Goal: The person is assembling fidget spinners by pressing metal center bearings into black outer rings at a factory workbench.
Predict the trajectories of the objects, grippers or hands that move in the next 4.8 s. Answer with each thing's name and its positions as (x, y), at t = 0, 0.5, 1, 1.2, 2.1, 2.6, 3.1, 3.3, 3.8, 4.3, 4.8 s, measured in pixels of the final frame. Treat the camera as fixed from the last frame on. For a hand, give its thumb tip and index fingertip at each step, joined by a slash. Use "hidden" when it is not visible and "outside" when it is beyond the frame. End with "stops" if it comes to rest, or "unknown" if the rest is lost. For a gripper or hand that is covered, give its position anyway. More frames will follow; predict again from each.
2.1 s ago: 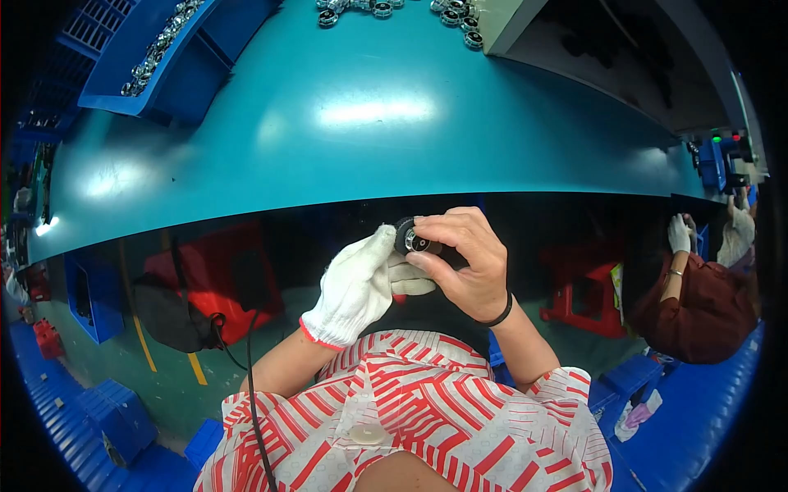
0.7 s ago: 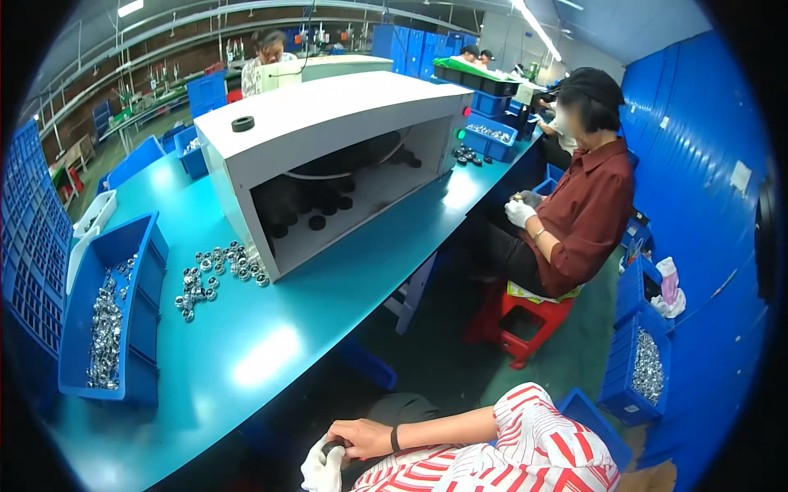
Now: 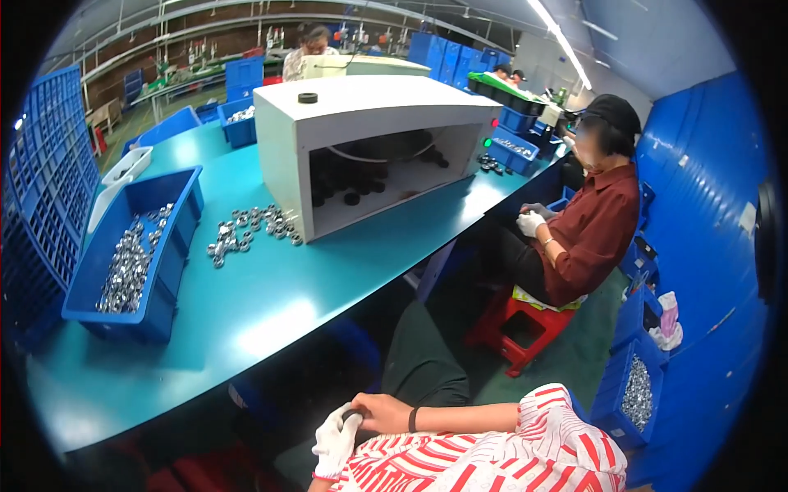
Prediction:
black rubber ring: (352, 415) (360, 406) (353, 412) (354, 408) (335, 399) (337, 403) (339, 397) (340, 401) stops
left hand: (359, 417)/(355, 405) (366, 410)/(363, 405) (358, 415)/(353, 409) (357, 413)/(352, 404) (333, 398)/(334, 395) (335, 403)/(337, 400) (335, 396)/(338, 392) (340, 399)/(338, 396) (348, 403)/(339, 399) stops
right hand: (357, 421)/(357, 408) (370, 412)/(364, 399) (365, 416)/(356, 405) (367, 412)/(357, 403) (346, 408)/(330, 390) (347, 410)/(334, 393) (352, 407)/(336, 387) (352, 409)/(336, 390) (357, 408)/(339, 390) (350, 400)/(347, 395) (352, 402)/(343, 395)

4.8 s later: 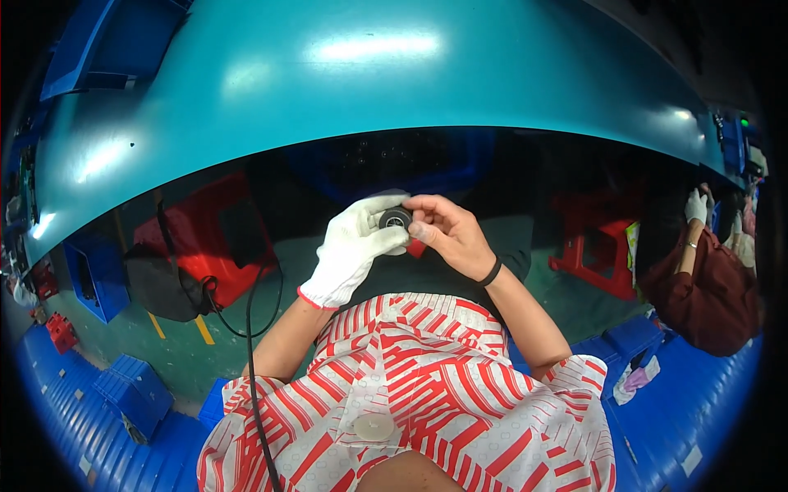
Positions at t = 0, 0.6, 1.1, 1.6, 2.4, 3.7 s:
black rubber ring: (395, 220) (410, 216) (424, 222) (414, 193) hidden hidden
chrome center bearing: (394, 223) (410, 216) (425, 222) (412, 193) hidden hidden
left hand: (405, 233)/(399, 200) (393, 210)/(395, 193) (368, 203)/(382, 203) (364, 204)/(375, 200) (425, 200)/(433, 158) (334, 175)/(335, 121)
right hand: (413, 231)/(407, 209) (409, 237)/(413, 196) (454, 206)/(416, 224) (426, 192)/(411, 184) outside (374, 200)/(328, 127)

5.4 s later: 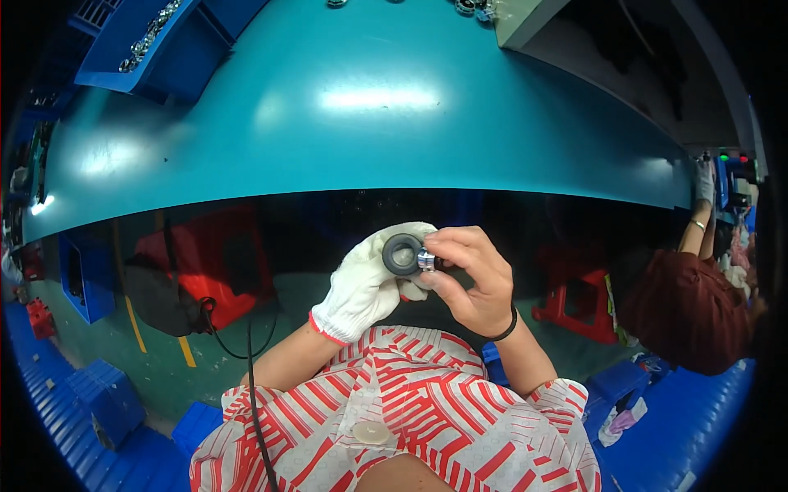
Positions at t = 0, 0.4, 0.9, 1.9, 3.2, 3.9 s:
black rubber ring: (403, 255) (426, 248) (465, 247) (446, 261) (417, 273) (413, 262)
chrome center bearing: (426, 260) (446, 257) (485, 255) (463, 270) (433, 273) (419, 272)
left hand: (408, 245)/(421, 227) (430, 239)/(444, 222) (470, 239)/(478, 220) (437, 258)/(451, 245) (406, 278)/(412, 245) (401, 272)/(407, 244)
right hand: (425, 276)/(427, 247) (445, 272)/(453, 243) (479, 269)/(494, 243) (456, 283)/(469, 257) (432, 289)/(437, 260) (421, 285)/(426, 262)

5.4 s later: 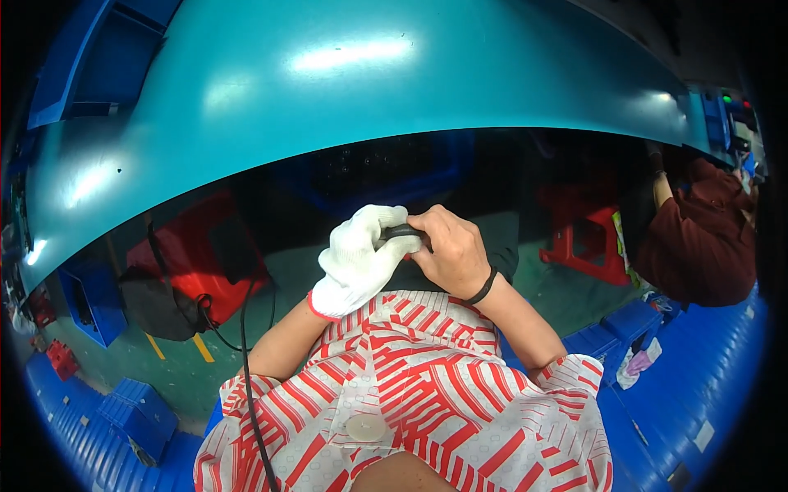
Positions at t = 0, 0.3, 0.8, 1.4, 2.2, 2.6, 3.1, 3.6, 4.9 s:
black rubber ring: (403, 234) (411, 217) (405, 217) (412, 226) (404, 225) (405, 231) (412, 221) (408, 229) (415, 210)
left hand: (411, 241)/(400, 213) (411, 222)/(404, 201) (409, 225)/(401, 201) (414, 225)/(408, 203) (410, 229)/(392, 201) (414, 232)/(400, 194) (413, 230)/(399, 196) (412, 233)/(399, 194) (359, 199)/(359, 181)
right hand: (415, 240)/(415, 218) (404, 233)/(418, 209) (414, 235)/(420, 213) (408, 242)/(416, 201) (407, 249)/(409, 214) (403, 247)/(403, 210) (413, 244)/(412, 208) (409, 243)/(408, 208) (436, 208)/(407, 196)

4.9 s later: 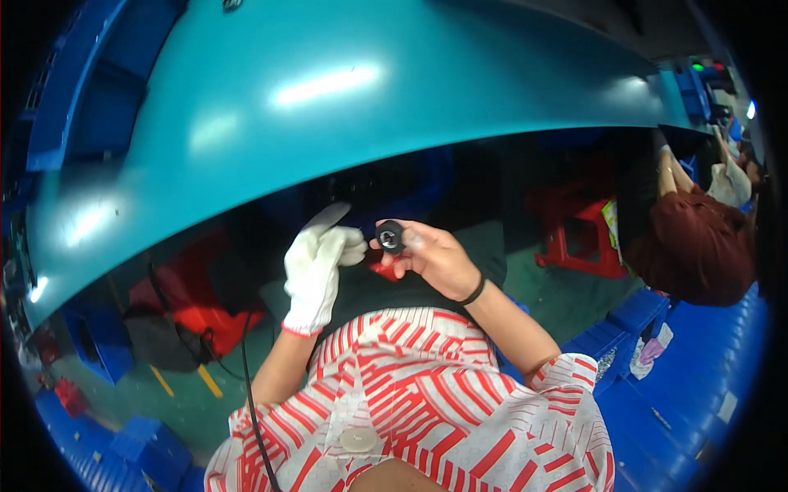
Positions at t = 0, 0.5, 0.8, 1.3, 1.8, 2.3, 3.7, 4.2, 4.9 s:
pile of chrome bearings: (233, 4) (233, 4) outside outside (313, 30) (340, 2) (338, 19) stops
black rubber ring: hidden hidden hidden hidden hidden hidden (525, 79) (517, 60) (417, 180)
left hand: (337, 231)/(338, 214) (338, 222)/(335, 180) outside outside (327, 42)/outside (351, 49)/outside (363, 35)/outside (345, 29)/outside (373, 227)/(391, 205)
right hand: (409, 232)/(383, 223) (398, 199)/(382, 167) outside outside outside outside outside (508, 63)/(503, 48) (426, 207)/(439, 134)

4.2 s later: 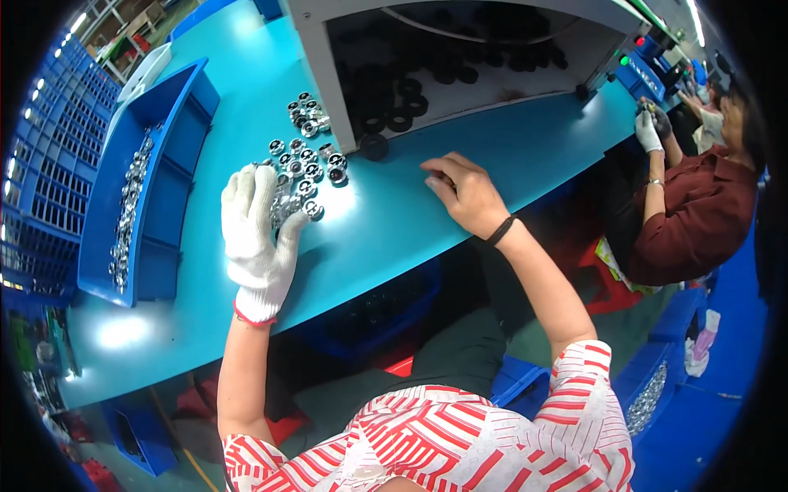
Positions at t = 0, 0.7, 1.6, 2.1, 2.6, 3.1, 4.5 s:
black rubber ring: (440, 178) (375, 305) (344, 352) (341, 356) (339, 355) (338, 355) (352, 350)
left hand: (301, 211)/(272, 171) (357, 341)/(372, 321) (360, 367)/(328, 336) (341, 365)/(350, 331) (336, 363)/(350, 330) (345, 368)/(345, 329) (357, 358)/(363, 332)
right hand: (437, 181)/(431, 169) (393, 320)/(385, 268) (369, 354)/(338, 333) (361, 367)/(340, 334) (357, 368)/(340, 331) (361, 365)/(338, 337) (373, 359)/(368, 342)

